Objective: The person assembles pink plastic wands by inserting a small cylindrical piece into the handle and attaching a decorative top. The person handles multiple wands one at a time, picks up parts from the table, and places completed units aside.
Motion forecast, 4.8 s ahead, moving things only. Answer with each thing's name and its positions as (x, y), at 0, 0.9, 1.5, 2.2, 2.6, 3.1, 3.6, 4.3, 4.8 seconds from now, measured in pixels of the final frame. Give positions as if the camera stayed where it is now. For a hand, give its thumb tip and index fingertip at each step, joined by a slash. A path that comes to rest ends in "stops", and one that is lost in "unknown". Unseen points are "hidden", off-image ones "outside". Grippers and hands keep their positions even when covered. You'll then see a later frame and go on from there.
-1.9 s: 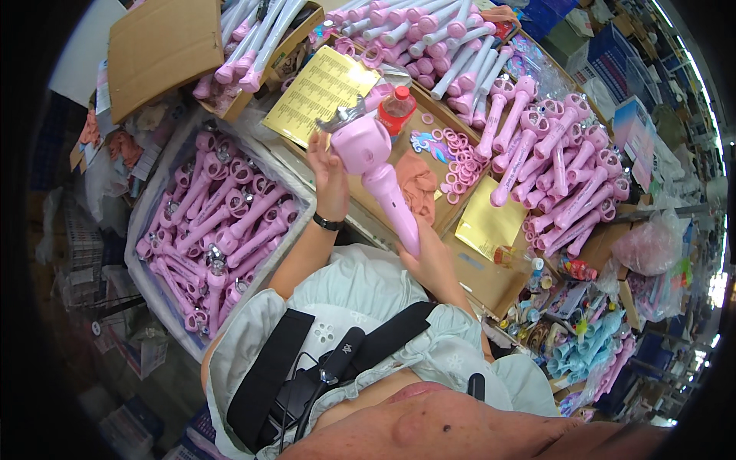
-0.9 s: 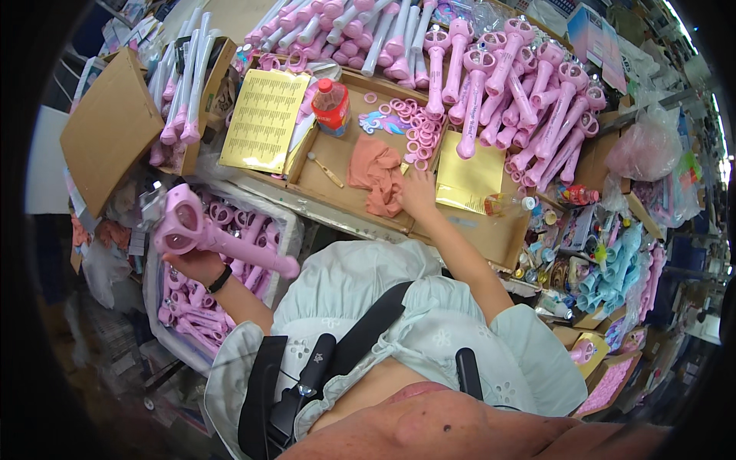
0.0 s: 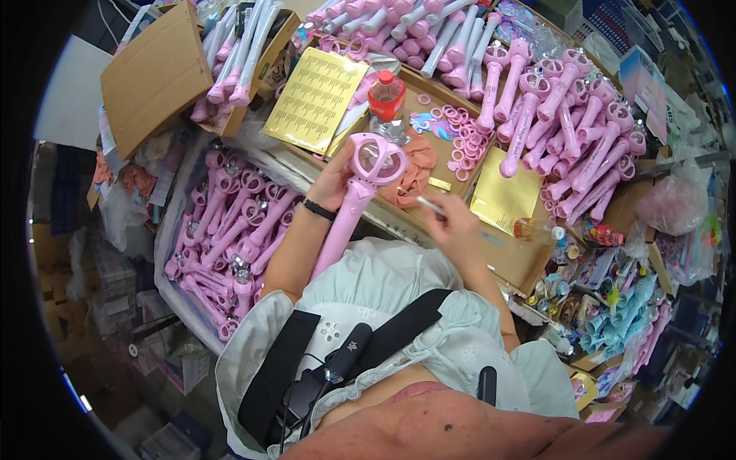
pink wand with silver crown: (359, 192) (361, 195) (372, 200) (371, 199) (369, 201) (371, 200) (377, 200) (379, 203) (385, 207)
small metal blade tool: (431, 206) (396, 205) (406, 209) (401, 202) (405, 206) (404, 204) (408, 204) (420, 213) (431, 190)
left hand: (342, 140)/(370, 143) (358, 152)/(378, 154) (369, 170)/(385, 175) (370, 179)/(380, 170) (365, 177)/(378, 176) (365, 175)/(380, 172) (371, 179)/(380, 168) (375, 179)/(388, 176) (396, 221)/(390, 176)
right hand: (434, 211)/(440, 206) (399, 209)/(401, 203) (407, 213)/(409, 208) (406, 206)/(406, 202) (409, 210)/(409, 206) (407, 206)/(403, 206) (412, 204)/(412, 216) (416, 211)/(420, 220) (404, 195)/(430, 165)

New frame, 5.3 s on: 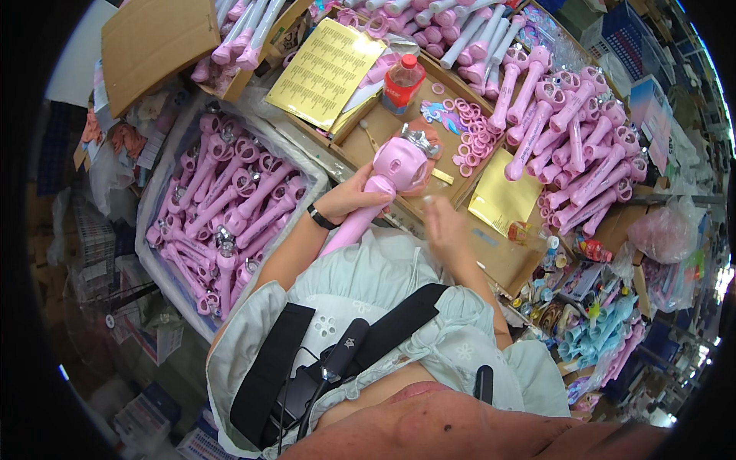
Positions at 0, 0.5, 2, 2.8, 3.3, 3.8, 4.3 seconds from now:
pink wand with silver crown: (381, 189) (387, 190) (348, 122) (382, 131) (383, 132) (389, 135) (402, 140)
small metal blade tool: (428, 201) (408, 206) hidden hidden hidden hidden hidden
left hand: (390, 199)/(390, 165) (397, 208)/(393, 160) (284, 97)/(359, 71) (358, 92)/(336, 68) (356, 96)/(335, 70) (367, 101)/(343, 74) (326, 89)/(331, 71)
right hand: (423, 206)/(428, 196) (414, 216)/(412, 215) (395, 231)/(392, 190) (406, 229)/(416, 196) (409, 229)/(416, 195) (411, 231)/(417, 200) (419, 240)/(415, 214)

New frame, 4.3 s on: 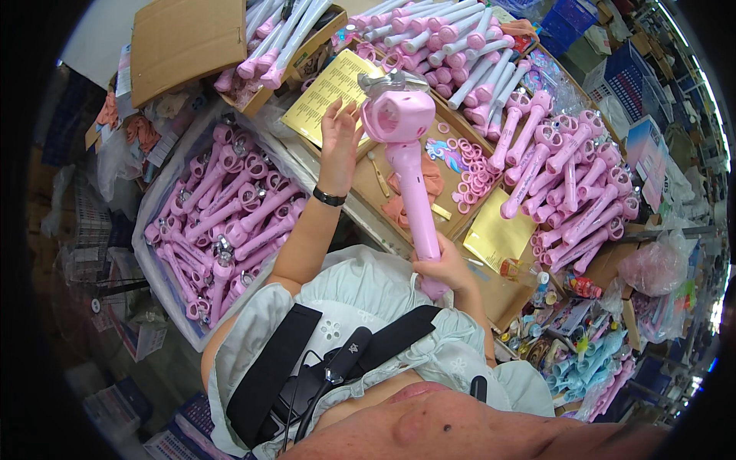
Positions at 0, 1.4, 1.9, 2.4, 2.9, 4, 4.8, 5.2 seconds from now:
pink wand with silver crown: (407, 172) (285, 165) (293, 230) (352, 204) (314, 219) (387, 196) (375, 188) (364, 180)
blue and purple wing decoration: (445, 154) (445, 154) (448, 156) (443, 174) (444, 171) (457, 198) (474, 201) (471, 199)
left hand: (345, 117)/(349, 101) (225, 160)/(261, 114) (263, 200)/(314, 204) (341, 160)/(387, 183) (290, 184)/(339, 196) (385, 148)/(425, 176) (373, 155)/(397, 180) (353, 139)/(392, 174)
right hand: (416, 266)/(413, 243) (398, 183)/(395, 183) (431, 155)/(437, 158) (428, 189)/(436, 180) (419, 179)/(434, 172) (411, 214)/(406, 223) (415, 188)/(403, 201) (419, 202)/(408, 222)

